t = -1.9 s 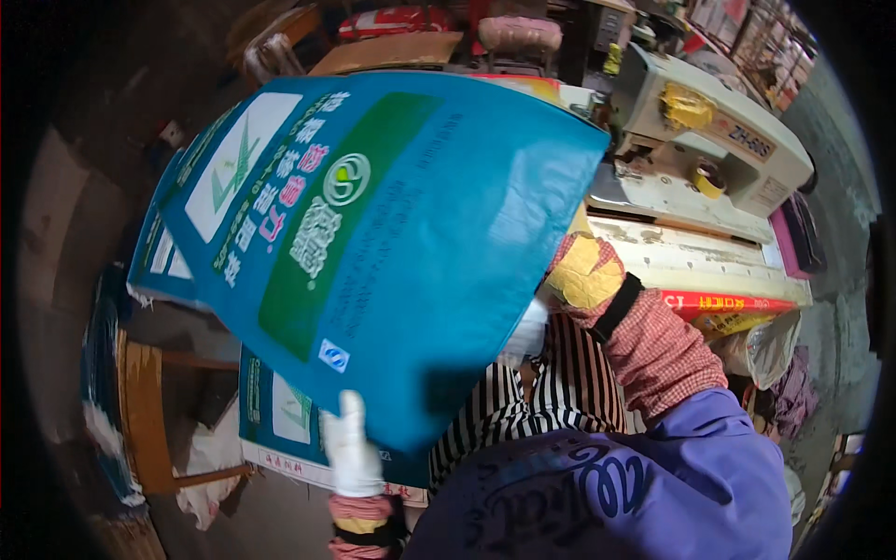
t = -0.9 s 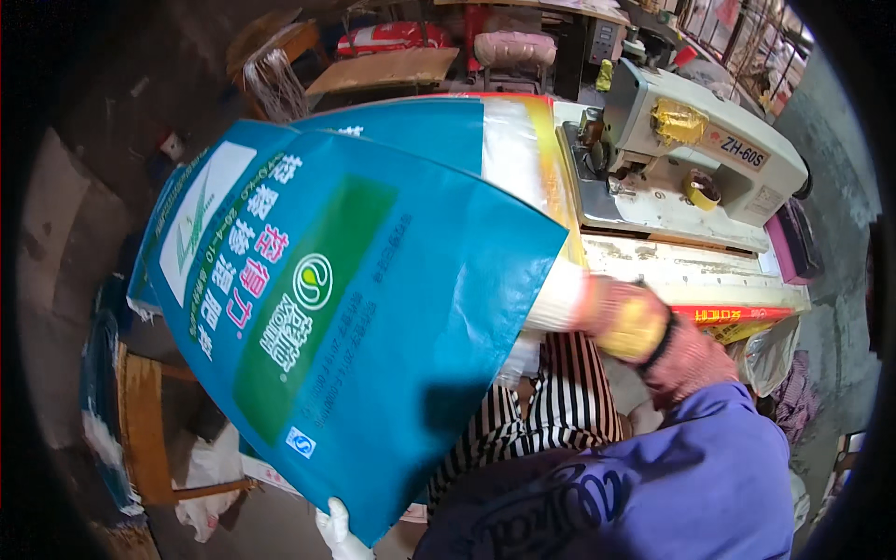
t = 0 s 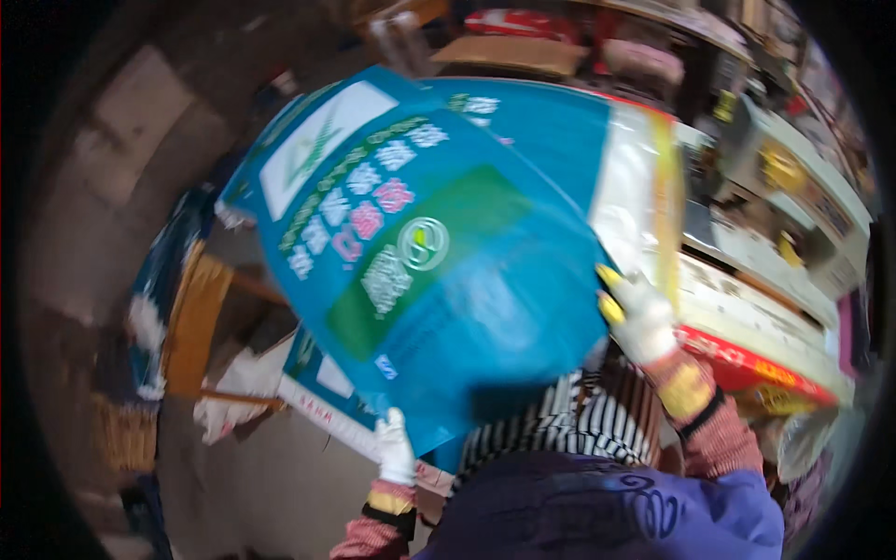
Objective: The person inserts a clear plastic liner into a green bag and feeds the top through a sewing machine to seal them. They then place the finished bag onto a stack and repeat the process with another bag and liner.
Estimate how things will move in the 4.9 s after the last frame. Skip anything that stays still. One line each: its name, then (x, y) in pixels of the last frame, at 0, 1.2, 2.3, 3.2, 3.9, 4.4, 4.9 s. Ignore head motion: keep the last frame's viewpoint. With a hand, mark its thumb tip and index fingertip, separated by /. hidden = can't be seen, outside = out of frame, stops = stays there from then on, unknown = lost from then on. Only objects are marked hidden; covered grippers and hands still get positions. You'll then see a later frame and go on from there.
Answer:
teal printed fertilizer bag: (417, 259) (378, 368) (453, 399) stops
teal printed fertilizer bag: (532, 137) (532, 137) (532, 137) (493, 136) (524, 187) (483, 209) (507, 195)
clear plastic liner: hidden (635, 240) (575, 242) (519, 198) (534, 274) (482, 322) (469, 208)
left hand: (392, 409)/(397, 418) (424, 453)/(422, 461) (562, 315)/(573, 313) (487, 238)/(479, 238) (498, 424)/(502, 412) (594, 200)/(602, 202) (604, 17)/(594, 18)
right hand: (604, 297)/(601, 273) (478, 340)/(484, 343) (613, 274)/(598, 290) (526, 230)/(521, 224) (596, 149)/(578, 146) (485, 258)/(494, 233) (464, 272)/(472, 286)

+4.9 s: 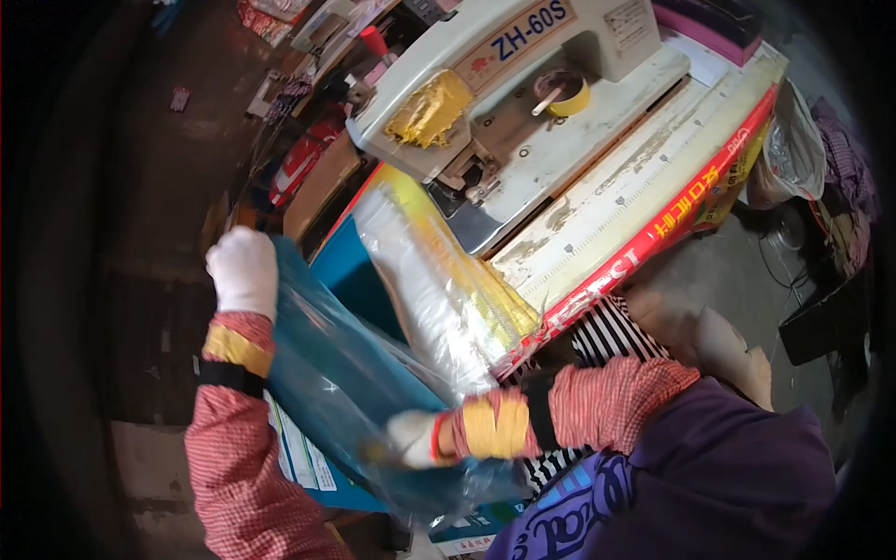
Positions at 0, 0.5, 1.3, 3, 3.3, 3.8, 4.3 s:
teal printed fertilizer bag: (350, 399) (397, 386) (384, 402) (426, 321) (427, 334) (371, 293) (349, 338)
clear plastic liner: (371, 392) (407, 315) (396, 343) (448, 240) (480, 269) (400, 259) (389, 242)
left hand: (252, 239)/(253, 246) (289, 172)/(289, 173) (285, 179)/(280, 177) (347, 148)/(344, 142) (432, 226)/(437, 219) (419, 326)/(407, 316) (453, 276)/(463, 263)
right hand: (388, 446)/(410, 440) (491, 367)/(490, 339) (447, 360)/(438, 341) (465, 244)/(469, 233) (473, 227)/(471, 231) (485, 248)/(475, 235) (473, 238)/(472, 225)

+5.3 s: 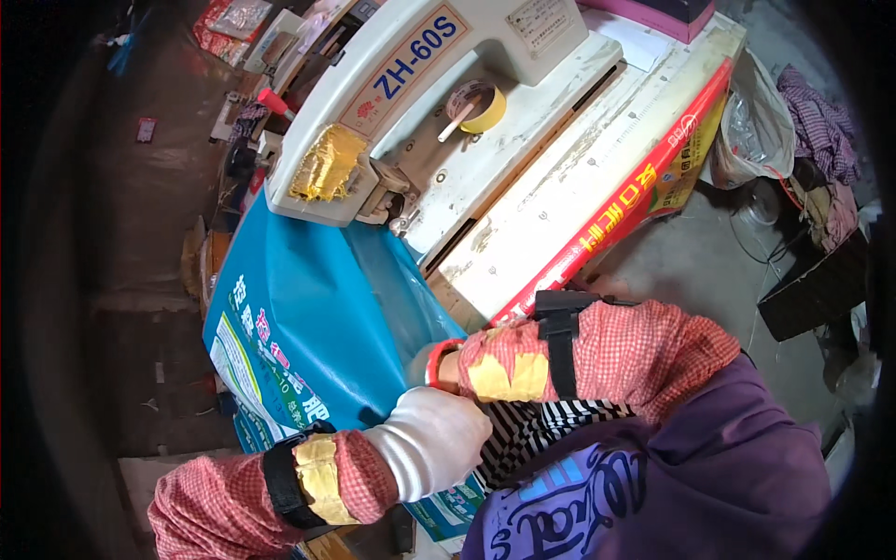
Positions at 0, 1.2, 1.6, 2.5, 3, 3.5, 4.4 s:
teal printed fertilizer bag: (315, 329) (305, 247) (287, 312) (307, 302) (295, 299) (303, 316) (300, 327)
clear plastic liner: (399, 294) (389, 227) (361, 249) (356, 253) (350, 266) (356, 274) (377, 272)
left hand: (465, 453)/(448, 449) (379, 338)/(364, 332) (456, 407)/(449, 402) (470, 410)/(461, 408) (425, 389)/(432, 371) (473, 398)/(467, 396) (397, 300)/(371, 288)
right hand: (440, 354)/(444, 343) (473, 233)/(489, 234) (408, 260)/(410, 282) (462, 276)/(433, 281) (437, 270)/(415, 277) (378, 296)/(384, 291) (423, 281)/(428, 267)

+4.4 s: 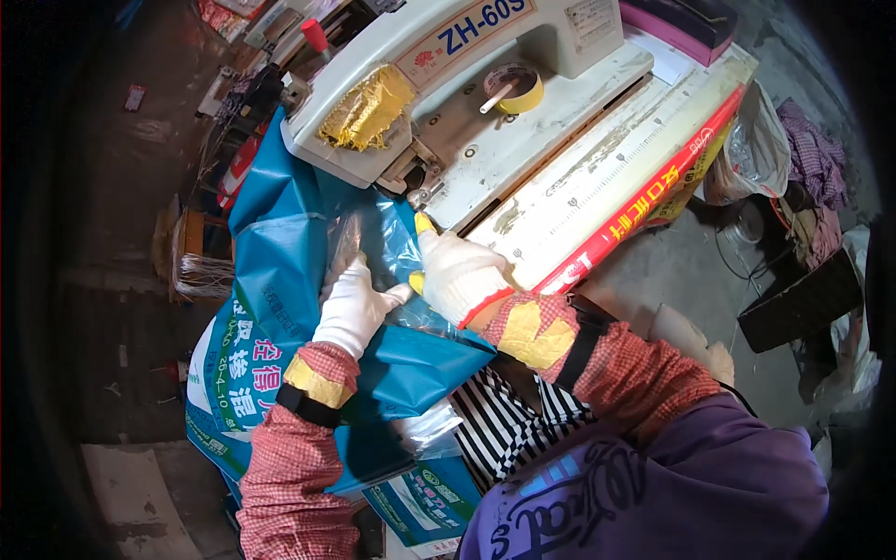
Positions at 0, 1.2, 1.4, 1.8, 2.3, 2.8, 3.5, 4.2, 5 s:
teal printed fertilizer bag: (287, 308) (274, 313) (287, 305) (282, 302) (275, 276) (243, 321) (252, 360) (311, 407) (336, 468)
clear plastic liner: (381, 252) (403, 276) (430, 278) (400, 268) (372, 221) (332, 279) hidden hidden hidden
left hand: (401, 285)/(370, 271) (416, 248)/(400, 236) (426, 246)/(419, 239) (453, 354)/(445, 332) (425, 272)/(417, 271) (342, 394)/(336, 400) (279, 427)/(276, 420) (403, 513)/(413, 500) outside/(423, 559)
right hand: (433, 264)/(437, 251) (428, 289)/(434, 269) (436, 255)/(435, 274) (442, 271)/(455, 268) (433, 265)/(430, 274) (402, 266)/(389, 246) (409, 340)/(376, 329) (376, 340)/(358, 336) (339, 394)/(338, 384)

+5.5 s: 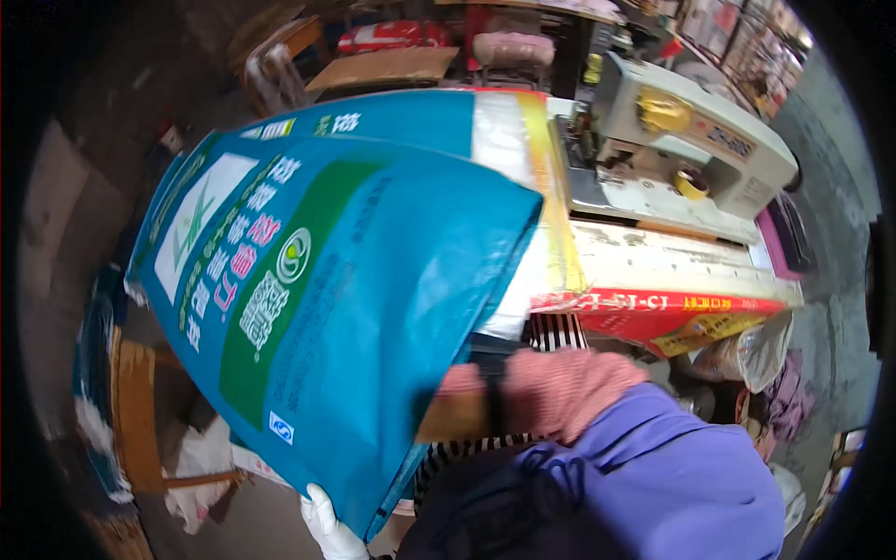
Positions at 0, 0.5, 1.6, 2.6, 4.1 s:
teal printed fertilizer bag: (329, 287) (317, 289) (290, 416) (331, 424) (277, 430)
clear plastic liner: (501, 147) (501, 147) (501, 147) (501, 147) (499, 232)
left hand: (307, 484)/(326, 463) (308, 480)/(326, 466) (398, 515)/(391, 518) (395, 494)/(400, 497) (450, 350)/(467, 337)
right hand: (397, 405)/(389, 393) (469, 408)/(439, 401) (388, 368)/(384, 351) (416, 366)/(414, 356) (538, 251)/(515, 281)

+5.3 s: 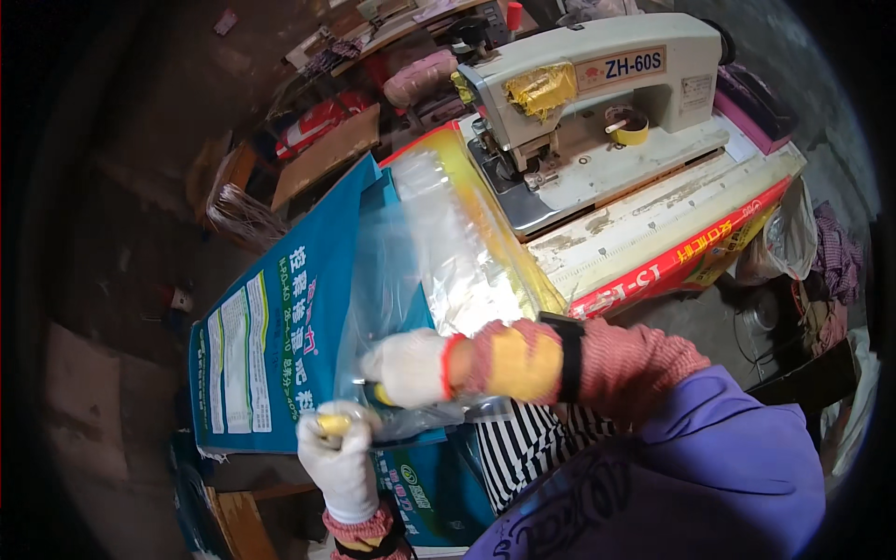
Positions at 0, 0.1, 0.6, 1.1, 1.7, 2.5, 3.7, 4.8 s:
teal printed fertilizer bag: (294, 329) (293, 330) (324, 348) (336, 381) (327, 390) (351, 372) (376, 399) (422, 349)
clear plastic liner: (392, 301) (383, 351) (446, 343) (423, 370) (393, 367) (415, 289) (439, 310) (517, 294)
left hand: (357, 412)/(347, 421) (329, 441)/(316, 448) (471, 543)/(462, 533) (395, 286)/(398, 246) (362, 223)/(371, 215) (362, 87)/(356, 92) (433, 137)/(426, 139) (463, 168)/(458, 169)
right hand: (391, 379)/(381, 369) (355, 311)/(357, 302) (398, 186)/(393, 189) (340, 312)/(351, 269) (366, 365)/(354, 329) (507, 427)/(503, 408) (512, 338)/(503, 322) (593, 343)/(591, 348)

